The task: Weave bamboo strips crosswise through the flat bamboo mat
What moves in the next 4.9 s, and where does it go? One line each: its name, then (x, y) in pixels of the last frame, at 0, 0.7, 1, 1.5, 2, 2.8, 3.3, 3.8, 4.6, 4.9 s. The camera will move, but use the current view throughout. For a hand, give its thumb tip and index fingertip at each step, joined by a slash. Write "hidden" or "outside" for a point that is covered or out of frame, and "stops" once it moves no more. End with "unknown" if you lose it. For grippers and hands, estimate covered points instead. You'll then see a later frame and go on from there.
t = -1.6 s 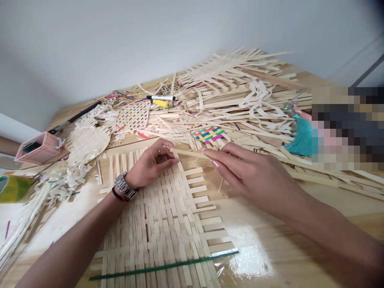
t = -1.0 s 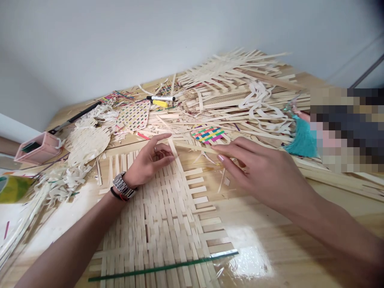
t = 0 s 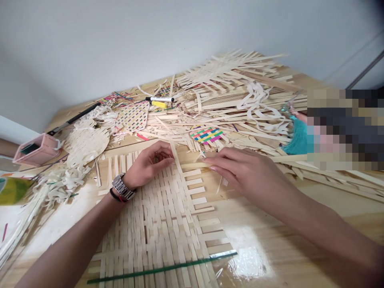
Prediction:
left hand: (175, 159)/(175, 154) (173, 158)/(176, 153) (174, 160)/(175, 153) (167, 156)/(172, 149) (166, 156)/(172, 148) (164, 155)/(169, 143) stops
right hand: (215, 163)/(202, 163) (221, 164)/(201, 164) (225, 160)/(203, 162) (223, 160)/(203, 161) (222, 162)/(204, 162) stops

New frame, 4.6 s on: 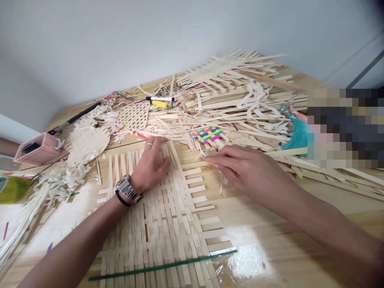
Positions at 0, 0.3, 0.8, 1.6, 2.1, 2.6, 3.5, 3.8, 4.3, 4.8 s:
left hand: (167, 157)/(170, 143) (167, 156)/(169, 144) (167, 159)/(168, 143) (166, 156)/(164, 141) (166, 149)/(158, 140) (164, 151)/(158, 138) (166, 154)/(165, 139) (170, 155)/(166, 139) (169, 155)/(164, 138) (170, 156)/(168, 139)

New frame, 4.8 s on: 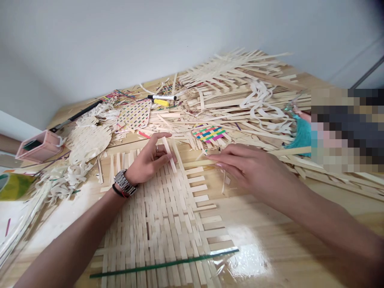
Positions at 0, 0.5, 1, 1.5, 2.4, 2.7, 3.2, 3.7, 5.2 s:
left hand: (173, 155)/(171, 138) (173, 156)/(171, 138) (174, 157)/(171, 138) (174, 157)/(171, 139) (174, 157)/(172, 139) (176, 161)/(172, 139) (176, 162)/(172, 139) (174, 159)/(172, 140) (155, 152)/(160, 136)
right hand: (220, 163)/(206, 161) (220, 163)/(205, 161) (220, 164)/(202, 164) (225, 160)/(205, 160) (217, 164)/(200, 162) (214, 164)/(198, 162) (217, 160)/(207, 158) (214, 161)/(204, 158) (214, 160)/(203, 159)

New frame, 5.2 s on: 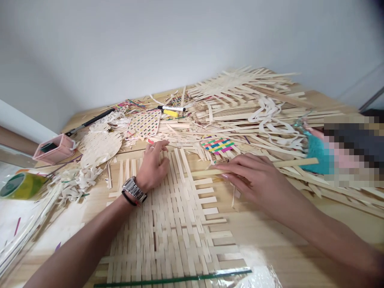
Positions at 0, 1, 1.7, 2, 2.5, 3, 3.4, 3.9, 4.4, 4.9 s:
left hand: (164, 159)/(169, 143) (164, 162)/(173, 144) (168, 160)/(172, 151) (170, 159)/(170, 148) (168, 154)/(166, 145) (168, 154)/(166, 144) (171, 156)/(169, 146) (175, 158)/(177, 153) (175, 161)/(179, 165) (175, 161)/(179, 165)

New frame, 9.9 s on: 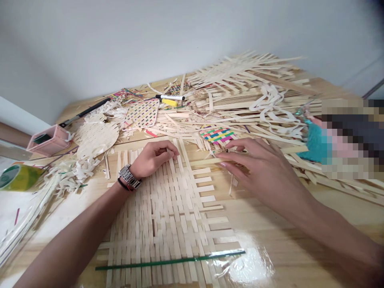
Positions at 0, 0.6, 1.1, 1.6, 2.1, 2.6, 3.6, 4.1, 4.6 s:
left hand: (176, 153)/(178, 158) (175, 154)/(178, 158) (175, 153)/(178, 157) (175, 153)/(178, 157) (175, 152)/(178, 157) (174, 151)/(177, 147) (161, 143)/(162, 140) (161, 145)/(163, 142) (161, 144)/(163, 137)
right hand: (225, 160)/(217, 162) (223, 161)/(218, 159) (223, 161)/(216, 159) (223, 161)/(213, 158) (219, 162)/(208, 161) stops

